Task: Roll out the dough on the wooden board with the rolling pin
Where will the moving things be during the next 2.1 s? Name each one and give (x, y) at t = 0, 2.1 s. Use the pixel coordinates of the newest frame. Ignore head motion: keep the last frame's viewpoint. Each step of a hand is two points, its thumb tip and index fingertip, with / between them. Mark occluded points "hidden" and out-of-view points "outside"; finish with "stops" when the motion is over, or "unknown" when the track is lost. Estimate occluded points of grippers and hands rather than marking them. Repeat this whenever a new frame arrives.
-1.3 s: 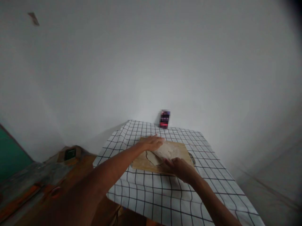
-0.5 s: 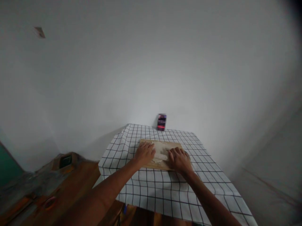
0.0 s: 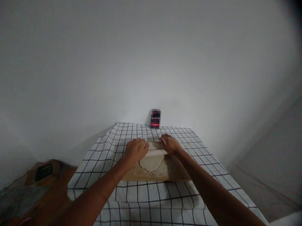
wooden rolling pin: (156, 153) (152, 146)
left hand: (147, 143)/(145, 145) (145, 135)/(143, 139)

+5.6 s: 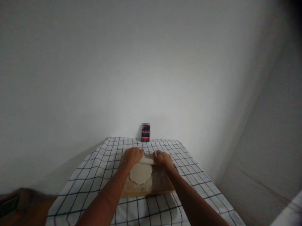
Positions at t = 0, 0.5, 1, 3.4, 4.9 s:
right hand: (156, 155)/(156, 158) (156, 147)/(157, 150) (157, 155)/(155, 157) unknown

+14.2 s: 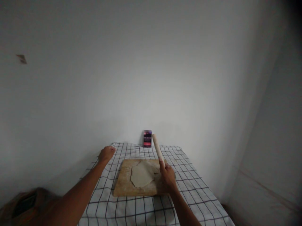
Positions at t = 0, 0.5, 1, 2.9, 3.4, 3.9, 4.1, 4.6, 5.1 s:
left hand: (115, 150)/(115, 151) (122, 154)/(124, 156) (120, 156)/(120, 158) (114, 152)/(117, 152) (144, 159)/(145, 163) (145, 161)/(146, 164) (148, 166)/(147, 162) (155, 178)/(150, 166) (155, 178)/(152, 167)

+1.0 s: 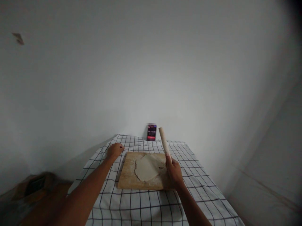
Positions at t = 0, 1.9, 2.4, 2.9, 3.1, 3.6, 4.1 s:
left hand: (124, 148)/(123, 150) (117, 143)/(120, 144) (149, 152)/(150, 156) (150, 155)/(151, 157) (153, 160)/(152, 156) (160, 173)/(155, 160) (160, 173)/(157, 162)

